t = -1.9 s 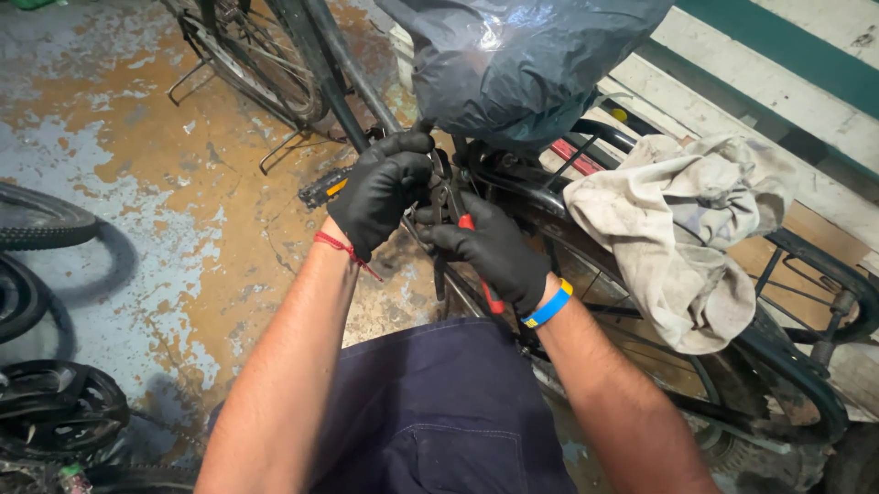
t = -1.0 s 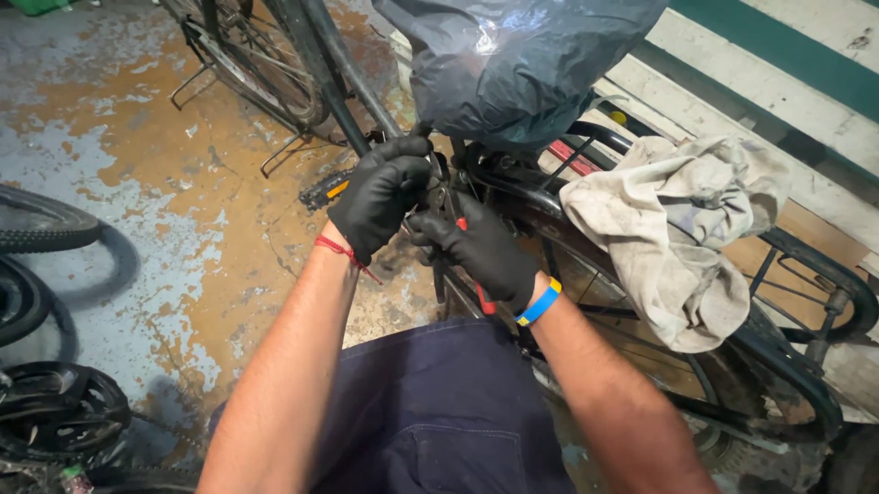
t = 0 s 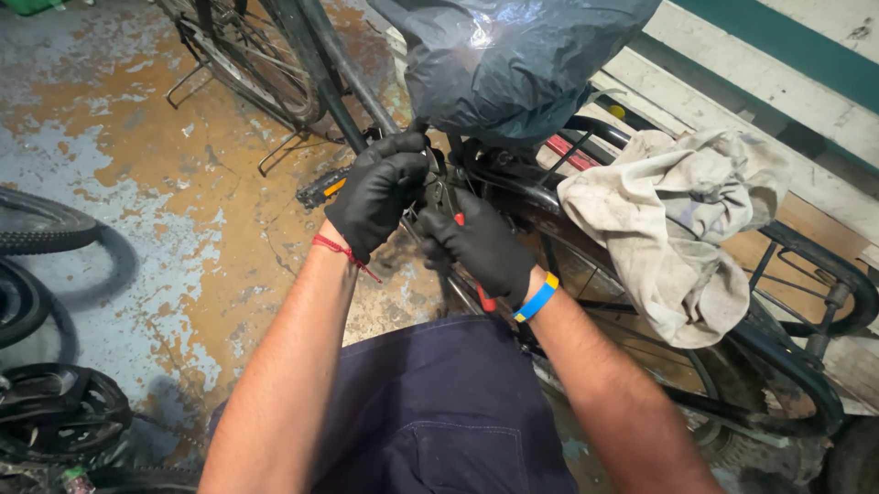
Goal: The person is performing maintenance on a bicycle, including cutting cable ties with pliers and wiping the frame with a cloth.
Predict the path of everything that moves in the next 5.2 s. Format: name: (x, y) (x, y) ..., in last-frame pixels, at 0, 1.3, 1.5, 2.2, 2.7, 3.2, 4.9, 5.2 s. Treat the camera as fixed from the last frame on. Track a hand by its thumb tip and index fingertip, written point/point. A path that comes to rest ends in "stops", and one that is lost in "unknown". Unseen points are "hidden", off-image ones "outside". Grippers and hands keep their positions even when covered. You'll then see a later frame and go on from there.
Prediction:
red and black handled cutting pliers: (452, 217) (450, 235) (452, 293) (433, 384) (436, 387) (438, 393) (235, 394) hidden
left hand: (430, 167)/(429, 145) (429, 164)/(430, 144) (442, 163)/(440, 141) (460, 152)/(462, 155) (458, 163)/(460, 153) (453, 164)/(455, 153) unknown
right hand: (419, 216)/(417, 209) (417, 230)/(418, 217) (417, 284)/(420, 265) (413, 380)/(406, 376) (413, 385)/(408, 379) (416, 394)/(406, 375) (146, 418)/(176, 357) unknown

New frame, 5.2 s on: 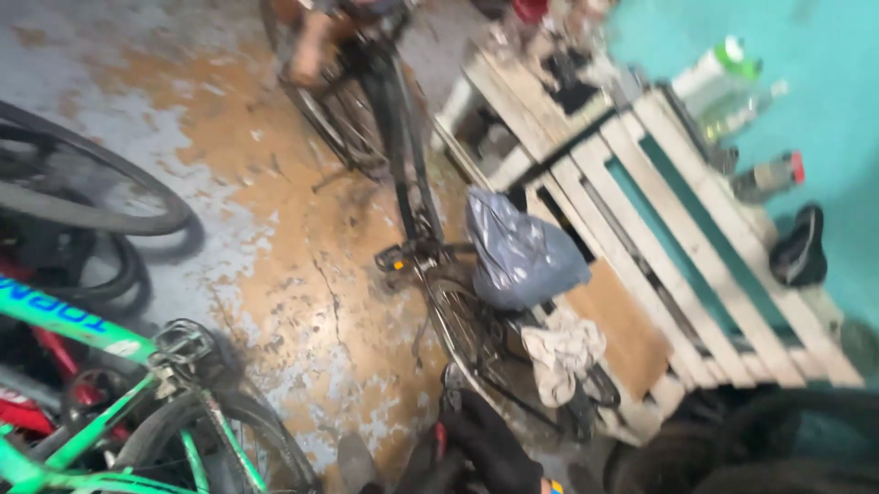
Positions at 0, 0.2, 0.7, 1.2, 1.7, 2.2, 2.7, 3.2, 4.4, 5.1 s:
red and black handled cutting pliers: (448, 419) (432, 429) (477, 357) (445, 176) (351, 78) (335, 47) (328, 58) (333, 61) (331, 45) outside
right hand: (447, 413)/(454, 386) (429, 427)/(427, 440) (451, 360)/(446, 356) (437, 139)/(406, 158) (406, 17)/(380, 34) (366, 47)/(374, 31) (398, 19)/outside (393, 33)/(407, 26) outside outside

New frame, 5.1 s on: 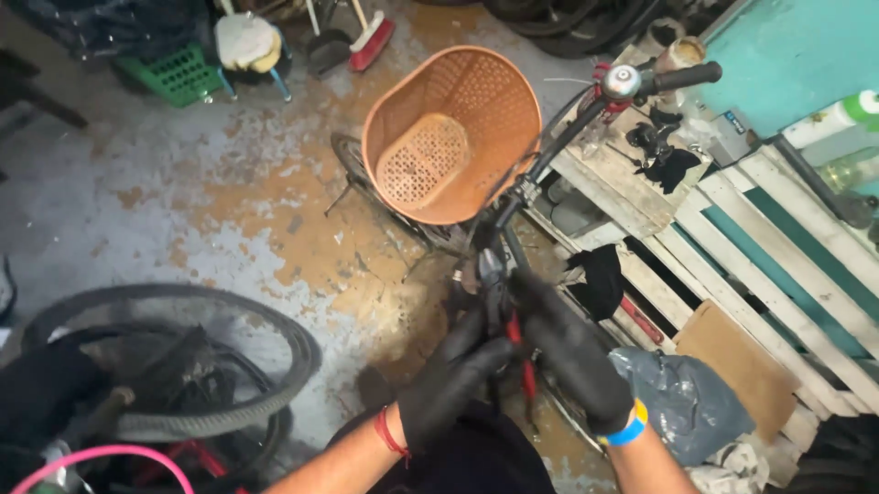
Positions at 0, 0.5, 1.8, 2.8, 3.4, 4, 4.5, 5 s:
red and black handled cutting pliers: (504, 322) (440, 345) (742, 456) (354, 203) (288, 36) outside outside outside
dirty white cloth: (728, 468) (728, 468) (729, 463) (460, 281) (396, 150) outside outside outside
left hand: (512, 345)/(518, 327) (404, 331)/(425, 322) (658, 486)/(650, 473) (424, 267)/(431, 237) (341, 158)/(353, 136) outside outside outside
right hand: (525, 313)/(514, 270) (450, 308)/(445, 281) (714, 453)/(725, 451) (468, 296)/(472, 283) (404, 161)/(425, 149) outside outside outside

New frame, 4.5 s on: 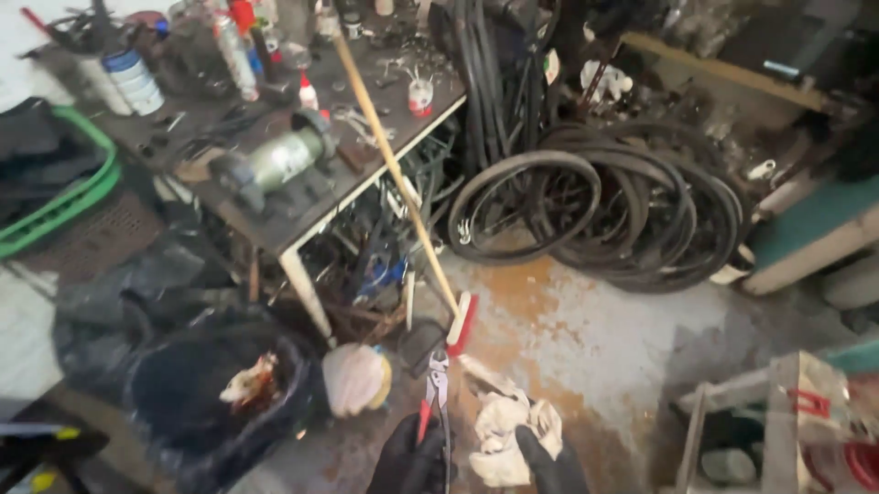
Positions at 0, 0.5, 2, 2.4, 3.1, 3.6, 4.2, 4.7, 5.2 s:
red and black handled cutting pliers: (434, 409) (428, 176) (434, 82) (434, 82) hidden hidden hidden hidden hidden
dirty white cloth: (511, 432) (518, 329) (465, 196) (474, 233) (476, 300) (597, 379) outside outside outside
left hand: (442, 420)/(447, 425) (440, 216)/(443, 218) (463, 201)/(455, 203) (457, 242)/(457, 243) (453, 318)/(465, 312) (601, 357)/(587, 392) outside outside outside
right hand: (522, 428)/(522, 405) (530, 343)/(533, 344) (504, 175)/(480, 162) (486, 238)/(473, 235) unknown

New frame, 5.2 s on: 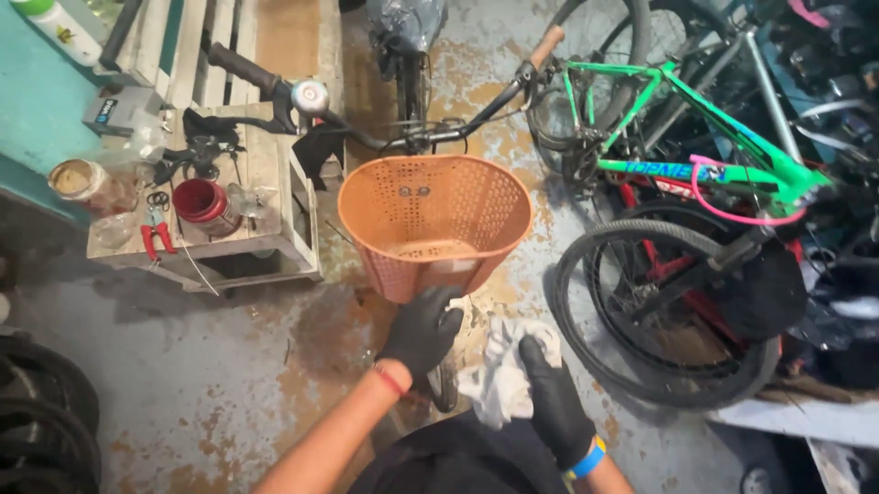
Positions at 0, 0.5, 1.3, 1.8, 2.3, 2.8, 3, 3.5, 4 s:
dirty white cloth: (508, 368) (512, 252) (489, 301) (481, 337) (494, 357) (339, 439) (349, 420) (305, 298) (219, 210)
left hand: (455, 312)/(461, 301) (460, 183)/(451, 153) (458, 244)/(458, 230) (451, 356)/(453, 344) (453, 392)/(453, 379) (327, 436)/(337, 430) (330, 437)/(337, 431) (351, 331)/(349, 332) (308, 233)/(318, 221)
right hand: (527, 336)/(507, 325) (503, 232)/(490, 224) (488, 274)/(471, 271) (477, 311)/(471, 320) (489, 328)/(477, 329) (310, 426)/(313, 399) (328, 397)/(326, 380) (254, 315)/(250, 309) (124, 193)/(144, 205)

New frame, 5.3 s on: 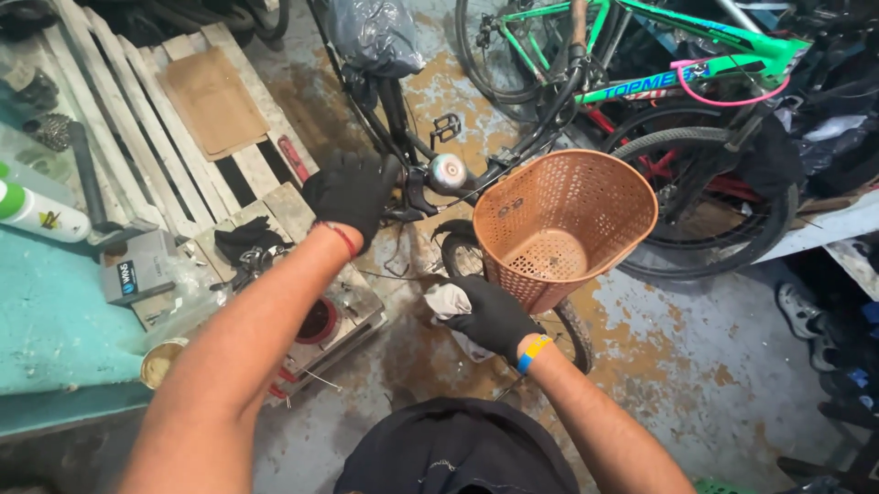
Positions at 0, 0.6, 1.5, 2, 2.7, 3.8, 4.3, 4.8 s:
dirty white cloth: (453, 310) (460, 276) (481, 266) (509, 341) (558, 300) (601, 332) (598, 378) (567, 365)
left hand: (413, 170)/(384, 163) (385, 206)/(394, 160) (392, 222)/(406, 162) (446, 406)/(443, 388) (469, 405)/(468, 395) (656, 395)/(607, 340) (592, 356)/(587, 362) (605, 415)/(589, 384)
right hand: (436, 319)/(443, 278) (436, 275)/(450, 242) (466, 267)/(481, 234) (490, 342)/(511, 312) (547, 312)/(568, 266) (637, 324)/(582, 347) (691, 349)/(625, 334) (562, 322)/(538, 327)

